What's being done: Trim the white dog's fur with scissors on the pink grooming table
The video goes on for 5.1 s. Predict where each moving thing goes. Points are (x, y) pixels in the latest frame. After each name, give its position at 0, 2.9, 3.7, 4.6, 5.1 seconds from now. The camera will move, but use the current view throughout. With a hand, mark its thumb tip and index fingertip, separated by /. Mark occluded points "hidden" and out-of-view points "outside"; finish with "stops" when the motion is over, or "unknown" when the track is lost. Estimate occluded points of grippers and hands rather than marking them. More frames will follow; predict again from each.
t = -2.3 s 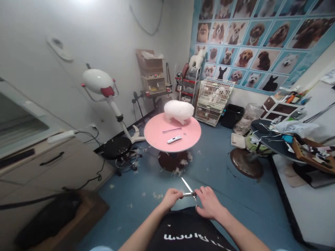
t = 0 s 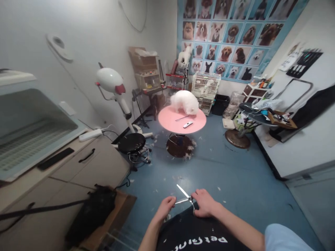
silver grooming scissors: (188, 199) (167, 187) (174, 185) (194, 153) (201, 140)
left hand: (177, 196)/(175, 205) (175, 180)/(177, 178) (175, 173)/(182, 169) (196, 148)/(199, 148) (201, 137)/(200, 136)
right hand: (195, 212)/(193, 200) (175, 179)/(172, 179) (173, 171)/(176, 164) (210, 149)/(209, 155) (198, 142)/(197, 145)

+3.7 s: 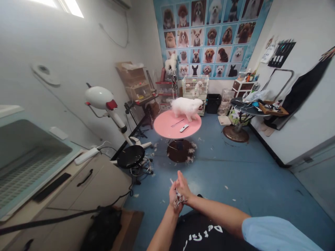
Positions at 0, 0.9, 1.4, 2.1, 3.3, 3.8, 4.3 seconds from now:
silver grooming scissors: (176, 192) (193, 156) (198, 142) (214, 124) (195, 97) (184, 99) (181, 98)
left hand: (177, 180)/(183, 175) (194, 151)/(197, 151) (198, 139)/(197, 138) (194, 114)/(194, 114) (187, 104)/(188, 104) unknown
right hand: (174, 178)/(176, 170) (208, 150)/(209, 156) (196, 145)/(195, 147) (211, 125)/(214, 128) (200, 98)/(199, 98) (185, 94)/(186, 94) (183, 94)/(183, 94)

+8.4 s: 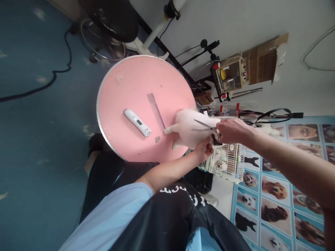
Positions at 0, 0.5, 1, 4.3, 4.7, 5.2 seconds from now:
silver grooming scissors: (210, 128) (207, 129) (209, 125) (193, 153) (195, 166) (227, 132)
purple metal comb: (157, 112) (157, 112) (157, 112) (202, 146) (204, 147) (213, 119)
fluffy white dog: hidden hidden (194, 128) hidden (201, 129) (200, 130)
right hand: (221, 135)/(221, 132) (219, 134)/(219, 133) (221, 132)/(220, 130) (192, 151)/(192, 146) (198, 158)/(195, 154) (232, 123)/(230, 124)

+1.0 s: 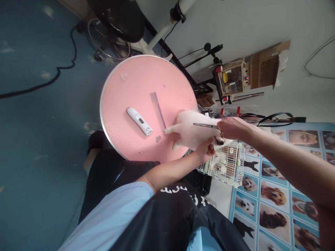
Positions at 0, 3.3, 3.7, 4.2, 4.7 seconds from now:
silver grooming scissors: (211, 126) (193, 154) (194, 167) (229, 135) (230, 131)
purple metal comb: (158, 111) (203, 148) (204, 149) (215, 121) (239, 112)
fluffy white dog: (196, 129) hidden (203, 131) stops
right hand: (223, 134)/(222, 132) (192, 152)/(192, 147) (198, 160)/(195, 155) (234, 126)/(232, 127) (230, 131)/(228, 129)

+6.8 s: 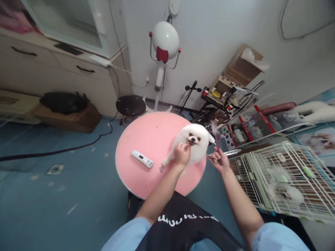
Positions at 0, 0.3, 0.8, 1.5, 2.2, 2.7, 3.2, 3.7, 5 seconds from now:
silver grooming scissors: (222, 155) (203, 181) (200, 158) (180, 170) (176, 171) (162, 161) (157, 185) (166, 163) (169, 156)
purple metal comb: (216, 141) (204, 168) (195, 149) (190, 166) (180, 168) (166, 157) (167, 180) (163, 183) (163, 183)
left hand: (188, 145)/(190, 148) (192, 139)/(192, 140) (199, 134)/(194, 133) (199, 133)/(197, 136) (194, 135)/(190, 138) (199, 135)/(196, 137) (197, 131)/(194, 131) (197, 132)/(193, 132) (193, 137)/(190, 137)
right hand: (215, 147)/(211, 152) (200, 183)/(198, 182) (202, 166)/(197, 164) (176, 159)/(173, 161) (173, 164)/(171, 167) (157, 158)/(154, 161) (157, 172)/(153, 176) (166, 163)/(162, 159) (167, 153)/(167, 152)

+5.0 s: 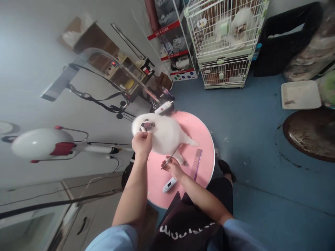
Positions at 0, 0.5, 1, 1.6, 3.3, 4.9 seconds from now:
silver grooming scissors: (171, 158) (197, 148) (196, 144) (194, 140) hidden hidden
left hand: (149, 134)/(149, 137) (151, 134)/(152, 139) (152, 136)/(153, 140) (154, 137)/(155, 140) (157, 137)/(160, 139) (156, 138)/(159, 138)
right hand: (164, 162)/(167, 158) (200, 161)/(197, 157) unknown

